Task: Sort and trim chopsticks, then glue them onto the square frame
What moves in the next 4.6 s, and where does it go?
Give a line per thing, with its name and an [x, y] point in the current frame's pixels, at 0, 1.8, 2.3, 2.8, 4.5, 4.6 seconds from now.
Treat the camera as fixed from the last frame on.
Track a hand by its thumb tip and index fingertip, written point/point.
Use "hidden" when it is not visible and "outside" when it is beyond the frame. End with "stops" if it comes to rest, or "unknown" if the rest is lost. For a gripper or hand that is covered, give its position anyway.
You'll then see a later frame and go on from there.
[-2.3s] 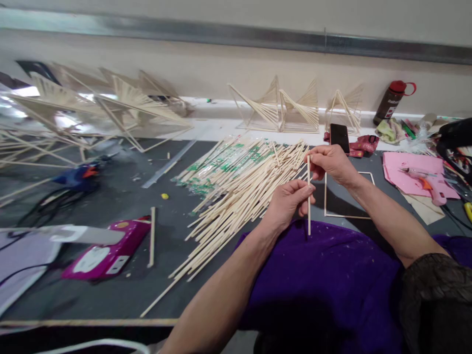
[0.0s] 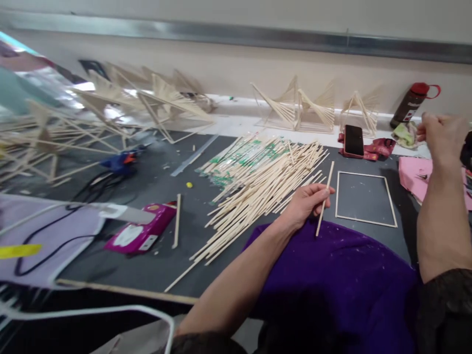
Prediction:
trimmed wooden chopstick: [325, 199] hidden [326, 183] [311, 185] [308, 179] [308, 178]
trimmed wooden chopstick: [177, 220] [177, 220] [182, 217] [209, 174] [298, 176] [298, 177]
right hand: [425, 120]/[416, 125] [239, 200]/[243, 203] [180, 247]/[188, 246] [199, 152]/[184, 146] [400, 131]/[364, 141] [388, 133]/[365, 138]

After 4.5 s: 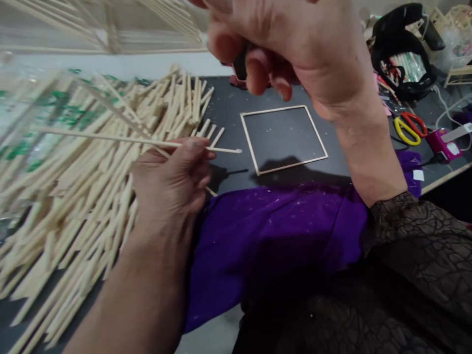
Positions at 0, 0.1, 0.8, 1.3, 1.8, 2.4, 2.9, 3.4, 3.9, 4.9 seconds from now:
trimmed wooden chopstick: [156, 140] [152, 138] [137, 143] [128, 152] [125, 156] [108, 150] [110, 153] [126, 154] [143, 146] [189, 140]
trimmed wooden chopstick: [142, 141] [141, 141] [133, 135] [136, 131] [133, 134] [131, 133] [120, 126] [154, 139] [174, 129] [225, 151]
left hand: [208, 139]/[204, 145] [208, 136]/[204, 145] [191, 133]/[190, 142] [190, 138]/[180, 149] [191, 141]/[183, 152] [180, 135]/[177, 151] [170, 135]/[171, 155] [178, 137]/[175, 153] [201, 142]/[203, 148] [241, 159]/[229, 163]

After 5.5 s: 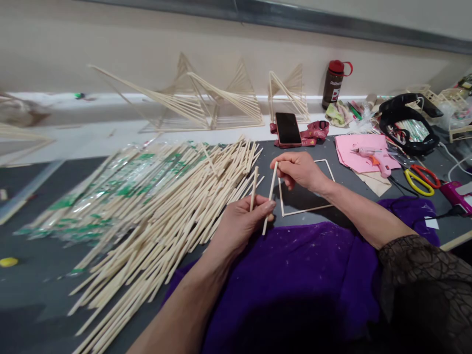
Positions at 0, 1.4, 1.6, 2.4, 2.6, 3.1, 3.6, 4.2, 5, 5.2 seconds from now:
trimmed wooden chopstick: [254, 192] [245, 195] [245, 194] [233, 192] [233, 190] [257, 211] [272, 209] [261, 219] stops
trimmed wooden chopstick: [271, 198] [264, 194] [264, 193] [248, 197] [246, 186] hidden hidden hidden hidden hidden
handful of wooden chopsticks: [162, 226] [162, 226] [162, 226] [162, 226] [162, 226] [162, 226] [162, 226] [153, 249] [181, 235] [179, 232]
left hand: [278, 203]/[269, 207] [272, 198]/[265, 201] [272, 197]/[265, 201] [252, 195]/[252, 187] [250, 195]/[247, 184] [261, 204]/[270, 208] [272, 205]/[276, 210] [263, 208]/[266, 215] stops
right hand: [278, 167]/[272, 169] [372, 114]/[368, 112] [374, 107]/[371, 111] [278, 164]/[271, 162] [253, 167]/[248, 166] [175, 201]/[168, 191] [198, 227]/[207, 200] [153, 271]/[164, 239] [195, 236]/[192, 237] [189, 232]/[192, 234]

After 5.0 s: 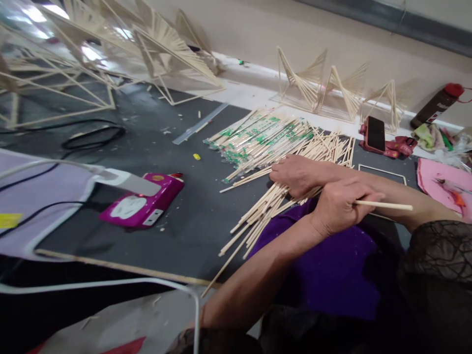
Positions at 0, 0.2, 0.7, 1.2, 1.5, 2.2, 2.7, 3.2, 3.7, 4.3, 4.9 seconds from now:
trimmed wooden chopstick: [378, 205] [374, 202] [382, 211] [380, 213] [378, 212] [382, 215] [381, 214] [380, 212] [378, 208] [369, 198] [334, 177]
handful of wooden chopsticks: [284, 185] [284, 182] [245, 104] [258, 166] [276, 170] [281, 172] stops
pair of short wooden chopsticks: hidden hidden hidden hidden hidden hidden hidden hidden [309, 147] [331, 95] [350, 125]
left hand: [383, 197]/[376, 202] [383, 197]/[375, 203] [389, 204]/[377, 208] [388, 205]/[377, 210] [386, 205]/[375, 211] [388, 208]/[376, 211] [388, 208]/[374, 213] [385, 207]/[374, 212] [382, 204]/[371, 210] [379, 199]/[371, 208] [359, 164]/[355, 178]
right hand: [288, 190]/[285, 190] [286, 185]/[286, 188] [283, 120]/[274, 121] [276, 147]/[272, 150] [291, 161]/[286, 157] [320, 177]/[308, 177] [302, 151]/[287, 134] [314, 147]/[311, 149] [309, 153]/[307, 156] [322, 98]/[322, 100] [351, 112]/[350, 121]

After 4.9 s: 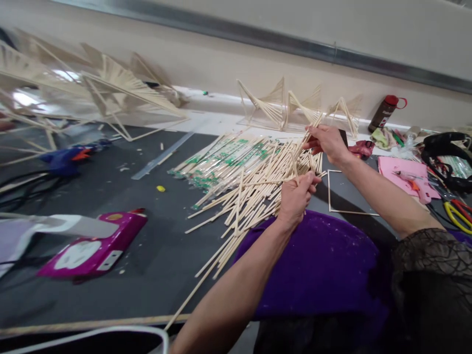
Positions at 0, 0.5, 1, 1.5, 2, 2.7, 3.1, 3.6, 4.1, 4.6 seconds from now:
trimmed wooden chopstick: [299, 185] [308, 190] [303, 196] [293, 193] [302, 199] [305, 205] [308, 210] [322, 209] [324, 205] [322, 205]
pair of short wooden chopsticks: [308, 138] [311, 131] [319, 151] [303, 182] [300, 195] [308, 201] [313, 205] [324, 205] [327, 199] [325, 200]
left hand: [317, 170]/[319, 183] [328, 178]/[329, 191] [298, 161]/[307, 164] [282, 162]/[290, 167] [288, 168]/[299, 172] [306, 179]/[317, 178] [314, 180]/[325, 192] [337, 200]/[341, 216] [333, 193]/[339, 198] [330, 195]/[337, 200]
right hand: [307, 127]/[307, 135] [311, 117]/[307, 127] [316, 150]/[312, 152] [319, 189]/[313, 187] [313, 213]/[311, 213] [316, 220]/[314, 223] [326, 192]/[327, 200] [325, 178]/[331, 183] [329, 178]/[334, 182] [329, 153]/[331, 157]

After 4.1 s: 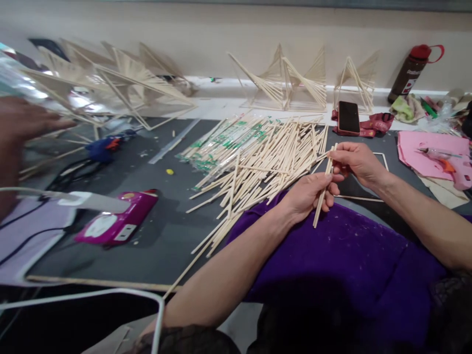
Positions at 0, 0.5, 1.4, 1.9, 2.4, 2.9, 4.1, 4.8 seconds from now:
trimmed wooden chopstick: [322, 189] [321, 189] [323, 191] [311, 175] [316, 192] [323, 190] hidden hidden
pair of short wooden chopsticks: [326, 182] [325, 183] [327, 186] [310, 168] [320, 186] [326, 185] hidden hidden
short wooden chopstick: hidden hidden [299, 128] [292, 106] [329, 206] [328, 193] hidden hidden
small bunch of trimmed chopsticks: hidden hidden hidden hidden hidden hidden [369, 142] [359, 147]
left hand: [333, 175]/[341, 181] [331, 177]/[338, 183] [333, 180]/[340, 186] [315, 161]/[324, 162] [329, 181]/[340, 186] [338, 183]/[344, 187] [368, 163]/[369, 159] [362, 164]/[362, 163]
right hand: [326, 156]/[334, 162] [330, 126]/[333, 131] [299, 124]/[298, 125] [310, 129]/[312, 133] [357, 179]/[354, 183] [344, 165]/[346, 168] [362, 136]/[372, 147] [354, 145]/[356, 152]

